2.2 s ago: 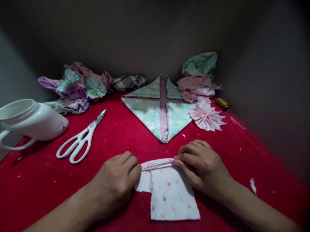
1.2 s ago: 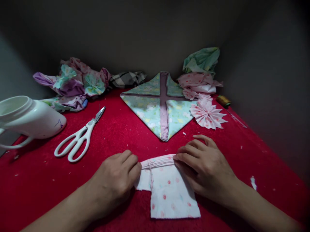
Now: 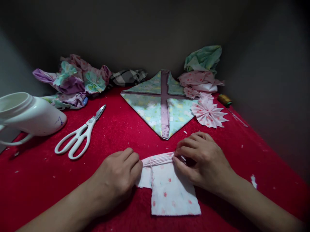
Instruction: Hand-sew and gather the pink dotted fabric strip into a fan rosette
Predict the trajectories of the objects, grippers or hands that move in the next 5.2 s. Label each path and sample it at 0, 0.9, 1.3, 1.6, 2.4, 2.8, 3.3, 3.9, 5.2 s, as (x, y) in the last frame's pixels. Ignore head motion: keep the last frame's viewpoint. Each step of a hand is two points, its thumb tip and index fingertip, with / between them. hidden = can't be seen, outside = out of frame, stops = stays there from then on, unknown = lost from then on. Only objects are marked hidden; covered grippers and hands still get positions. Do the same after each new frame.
pink dotted fabric strip: (169, 182) (169, 182) (169, 183) (170, 184) (169, 186) (169, 187) stops
left hand: (138, 165)/(140, 170) (138, 165)/(140, 169) (138, 166)/(141, 169) (138, 166)/(141, 170) (139, 166)/(140, 170) (139, 170)/(137, 176) (141, 160)/(136, 167) (142, 162)/(138, 167) (131, 178)/(141, 182)
right hand: (176, 156)/(178, 160) (178, 156)/(172, 157) (178, 157)/(176, 161) (177, 160)/(179, 166) (176, 166)/(181, 172) (176, 169)/(179, 172) (175, 157)/(180, 161) (177, 164)/(179, 168) (185, 167)/(173, 169)

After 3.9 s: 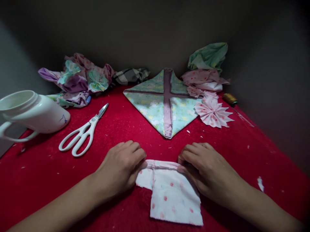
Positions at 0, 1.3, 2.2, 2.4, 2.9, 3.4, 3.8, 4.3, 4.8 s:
pink dotted fabric strip: (170, 189) (172, 189) (161, 165) (162, 163) (162, 160) stops
left hand: (144, 160)/(140, 165) (133, 177)/(143, 181) (136, 180)/(145, 180) (137, 175)/(141, 180) (135, 168)/(130, 180) (134, 168)/(129, 180) (133, 167)/(128, 179) (138, 177)/(143, 180) (140, 178)/(144, 181)
right hand: (180, 164)/(181, 168) (188, 166)/(176, 168) (189, 178)/(180, 180) (187, 174)/(186, 178) (182, 165)/(192, 173) (181, 165)/(191, 174) (183, 169)/(191, 175) (183, 179)/(175, 185) (179, 173)/(176, 181)

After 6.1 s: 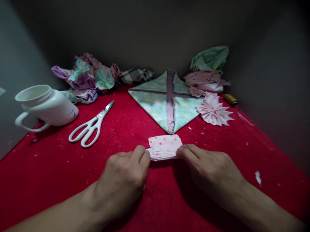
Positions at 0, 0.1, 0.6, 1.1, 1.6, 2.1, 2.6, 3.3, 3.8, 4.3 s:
pink dotted fabric strip: (164, 148) (165, 147) (167, 147) (168, 151) (166, 155) (165, 155) (165, 155) (167, 151) (166, 151) (167, 154)
left hand: (138, 161)/(145, 163) (136, 163)/(145, 164) (142, 160)/(152, 163) (154, 165)/(155, 164) (153, 167)/(158, 173) (153, 164)/(156, 170) (154, 166)/(156, 175) (152, 161)/(162, 162) (155, 163)/(161, 166) (156, 164)/(162, 170)
right hand: (191, 155)/(181, 159) (193, 156)/(180, 158) (190, 158)/(181, 161) (177, 163)/(180, 167) (178, 167)/(175, 169) (180, 170)/(172, 169) (177, 165)/(173, 169) (181, 161)/(177, 165) (180, 164)/(178, 168) (175, 169)/(179, 173)

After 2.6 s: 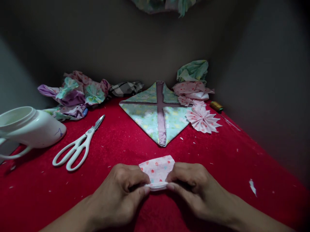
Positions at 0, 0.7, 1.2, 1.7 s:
left hand: (146, 188)/(149, 199) (144, 182)/(154, 182) (146, 184)/(154, 187) (147, 186)/(154, 191)
right hand: (170, 184)/(166, 188) (173, 179)/(169, 184) (173, 182)/(172, 188) (168, 189)/(173, 194)

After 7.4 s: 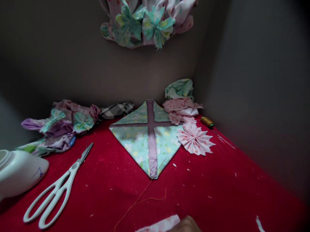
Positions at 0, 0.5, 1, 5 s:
needle with orange thread: (133, 205) (133, 205) (133, 205) (156, 202)

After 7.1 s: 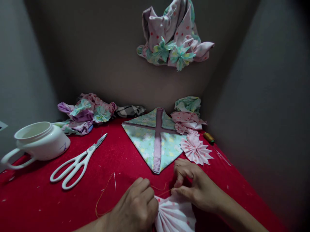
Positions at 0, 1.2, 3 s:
pink dotted fabric strip: (174, 214) (171, 207) (165, 190)
needle with orange thread: (156, 189) (154, 186) (109, 182)
left hand: (152, 203)/(152, 217) (141, 205)/(149, 209) (145, 179)/(149, 182)
right hand: (172, 187)/(181, 190) (183, 165)/(181, 158) unknown

